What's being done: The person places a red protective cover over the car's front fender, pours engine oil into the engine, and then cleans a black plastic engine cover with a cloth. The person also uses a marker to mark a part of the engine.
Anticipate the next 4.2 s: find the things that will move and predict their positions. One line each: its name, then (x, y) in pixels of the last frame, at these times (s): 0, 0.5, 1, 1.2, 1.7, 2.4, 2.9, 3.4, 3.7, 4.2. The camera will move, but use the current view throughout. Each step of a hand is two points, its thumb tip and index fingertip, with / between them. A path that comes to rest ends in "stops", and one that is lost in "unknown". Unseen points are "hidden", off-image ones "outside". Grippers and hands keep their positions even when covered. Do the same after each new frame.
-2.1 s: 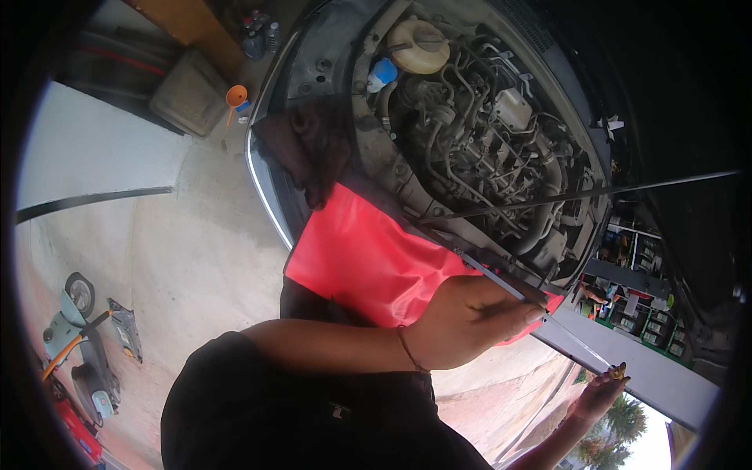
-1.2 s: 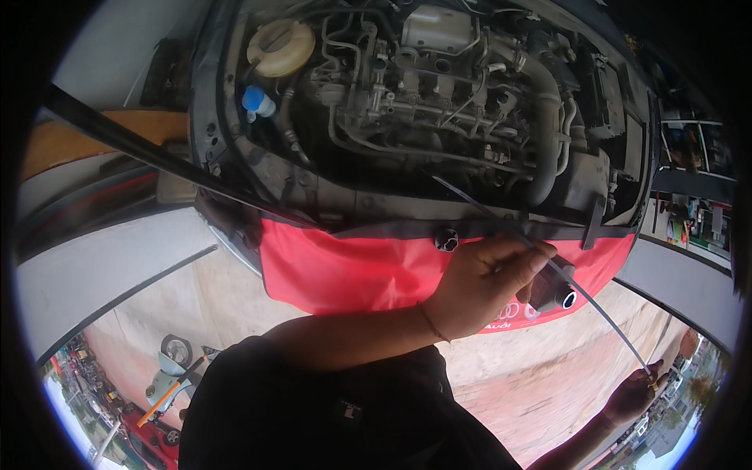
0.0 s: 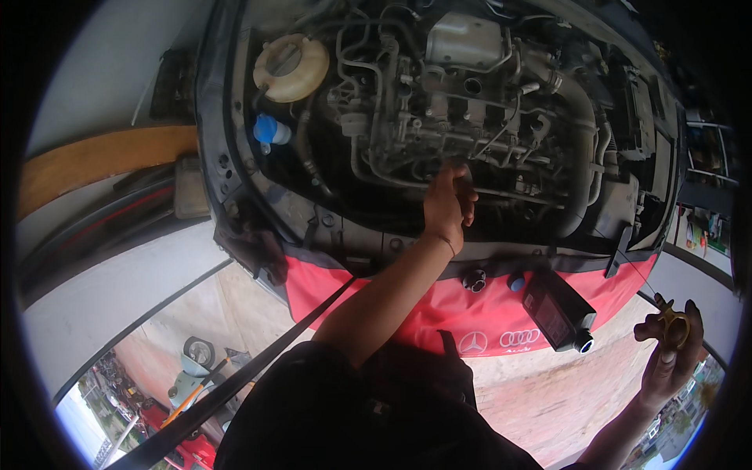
oil dipstick with yellow handle: (635, 268) (434, 28) (420, 127) (412, 129) (417, 138) stops
grey engine oil bottle: (558, 309) (558, 309) (558, 309) (558, 309) (558, 309) (581, 285) (553, 147) (527, 118) (519, 121) (515, 119)
left hand: (457, 175)/(469, 177) (379, 306)/(379, 297) (362, 288)/(365, 290) (362, 289)/(365, 293) (355, 282)/(362, 286) (332, 297)/(338, 295) (351, 275)/(348, 283) (342, 289)/(340, 292) stops

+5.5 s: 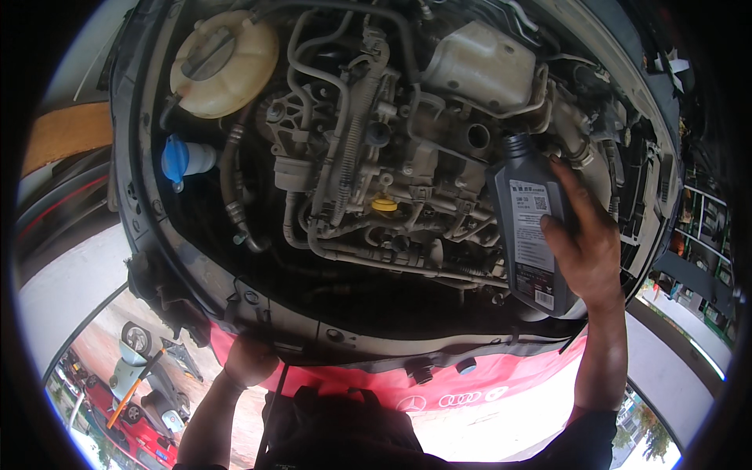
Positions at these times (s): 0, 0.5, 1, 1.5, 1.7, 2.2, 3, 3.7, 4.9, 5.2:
grey engine oil bottle: (535, 226) (534, 226) (535, 227) (536, 235) (536, 236) (537, 240) (536, 233) (541, 233) outside outside
blue bottle cap: (466, 367) (466, 367) (466, 367) (466, 367) (466, 367) (466, 367) (466, 367) (466, 367) (470, 370) (429, 456)
left hand: (268, 355)/(271, 359) (269, 354)/(273, 359) (269, 354)/(272, 360) (267, 354)/(270, 360) (267, 354)/(270, 360) (268, 353)/(271, 359) (269, 355)/(272, 357) (268, 350)/(278, 345) (316, 468)/(305, 455) outside/(303, 468)
right hand: (558, 221)/(562, 164) (554, 215)/(560, 159) (560, 218)/(561, 161) (556, 223)/(561, 167) (556, 226)/(562, 169) (557, 226)/(562, 171) (556, 225)/(562, 168) (546, 233)/(579, 189) (454, 366)/(477, 351) (422, 442)/(430, 428)

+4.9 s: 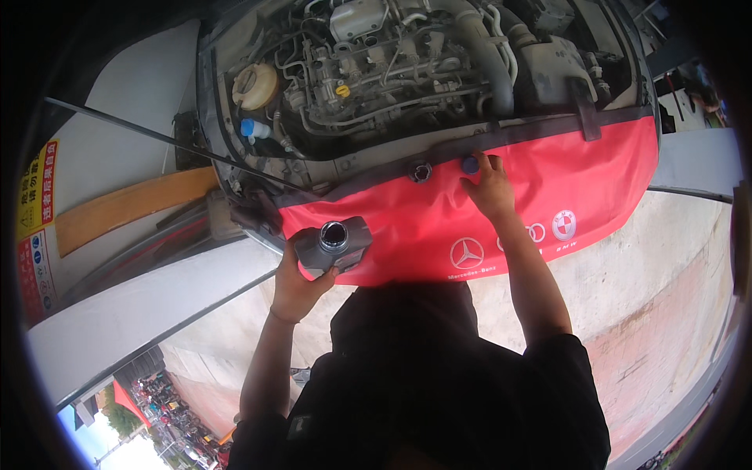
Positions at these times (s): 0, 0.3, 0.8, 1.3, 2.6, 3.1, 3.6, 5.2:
grey engine oil bottle: (329, 247) (319, 261) (251, 306) (218, 333) (230, 277) (256, 223) (241, 220) hidden
blue bottle cap: (470, 164) (409, 197) (282, 292) (216, 335) (233, 271) (237, 243) (241, 224) hidden
black oil filler cap: (421, 172) (421, 172) (421, 172) (421, 172) (421, 172) hidden hidden (340, 164)
left hand: (334, 269)/(314, 232) (331, 275)/(310, 241) (287, 304)/(275, 272) (252, 327)/(252, 291) (260, 299)/(259, 294) (301, 393)/(307, 392) (255, 324)/(260, 322) (305, 223)/(304, 206)
right hand: (468, 179)/(476, 154) (423, 210)/(414, 182) (319, 291)/(317, 267) (277, 330)/(246, 315) (253, 271)/(254, 258) (270, 220)/(268, 217) (255, 249)/(258, 241) (381, 145)/(372, 136)

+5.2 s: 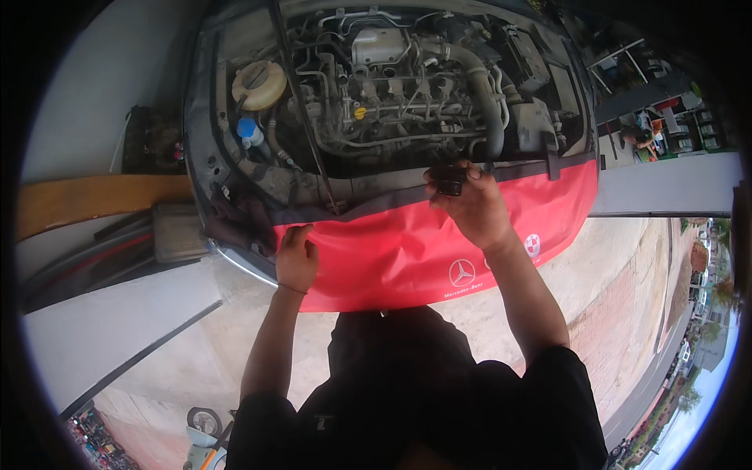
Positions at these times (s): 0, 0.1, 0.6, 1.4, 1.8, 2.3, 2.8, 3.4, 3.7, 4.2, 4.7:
black oil filler cap: (448, 180) (445, 161) (420, 72) (390, 71) (392, 70) (390, 74) stops
left hand: (312, 243)/(314, 225) (297, 223)/(295, 204) (296, 215)/(281, 202) (297, 217)/(281, 204) (297, 217)/(281, 205) (297, 216)/(281, 203) (297, 216)/(281, 203) (297, 217)/(281, 204) (298, 218)/(280, 206) (298, 217)/(282, 203) (298, 217)/(284, 201)
right hand: (474, 170)/(454, 162) (468, 153)/(448, 143) (415, 75)/(421, 69) (401, 78)/(382, 67) (400, 76)/(398, 70) (384, 74)/(391, 74) (400, 79)/(387, 73) (398, 78)/(392, 70) (398, 81)/(394, 73) (360, 118)/(362, 112) (359, 117)/(361, 110)

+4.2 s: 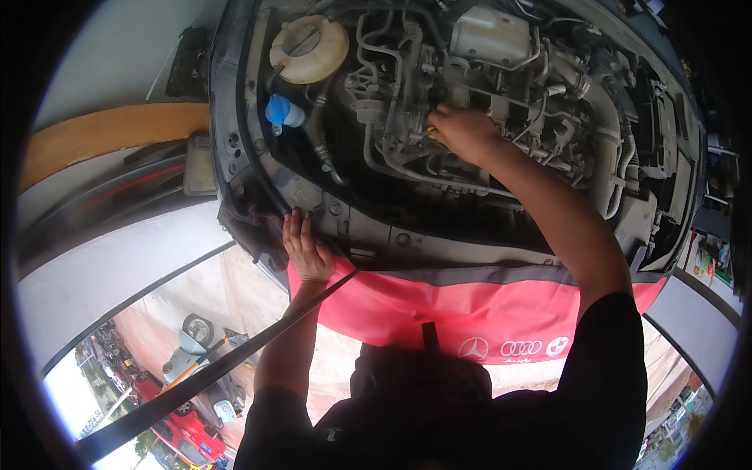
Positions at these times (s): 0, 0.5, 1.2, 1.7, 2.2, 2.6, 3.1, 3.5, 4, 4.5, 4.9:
dark brown cloth: (255, 233) (255, 233) (285, 212) (307, 314) (289, 241) (284, 241) stops
left hand: (320, 239)/(307, 214) (323, 235)/(310, 210) (271, 192)/(267, 176) (301, 347)/(284, 330) (289, 263)/(278, 243) (292, 261)/(266, 235) (301, 314)/(296, 292) (312, 291)/(305, 275) (312, 340)/(309, 333) (344, 383)/(342, 376) (350, 378)/(348, 366)
right hand: (437, 134)/(442, 124) (435, 133)/(441, 122) (405, 352)/(411, 342) (321, 310)/(307, 283) (306, 274)/(317, 249) (418, 335)/(434, 318) unknown

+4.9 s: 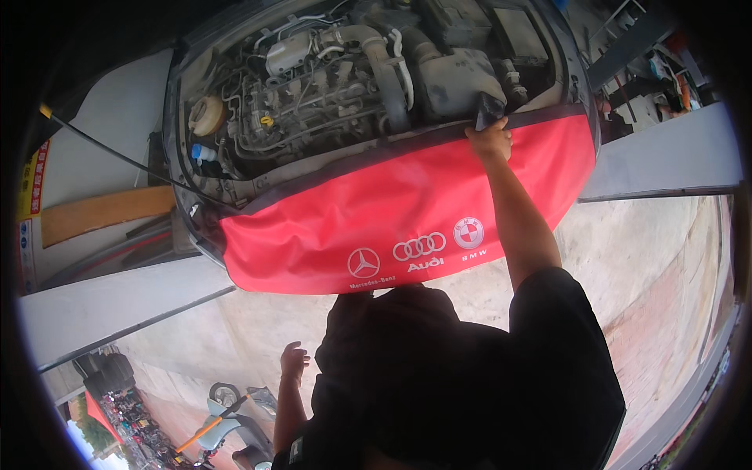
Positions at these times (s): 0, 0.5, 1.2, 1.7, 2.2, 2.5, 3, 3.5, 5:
black smartphone: (489, 113) (549, 136) (549, 132) (540, 140) stops
left hand: (302, 352)/(302, 343) (314, 354)/(315, 351) (320, 343)/(320, 339) (298, 337)/(301, 335) (254, 339)/(257, 337) (254, 336)/(259, 336) (239, 306)/(243, 307) (253, 314)/(256, 311) (545, 231)/(541, 229)
right hand: (469, 130)/(511, 121) (538, 158)/(565, 138) (548, 132)/(566, 120) (482, 177)/(484, 153) (324, 242)/(328, 224) (313, 275)/(319, 259) unknown

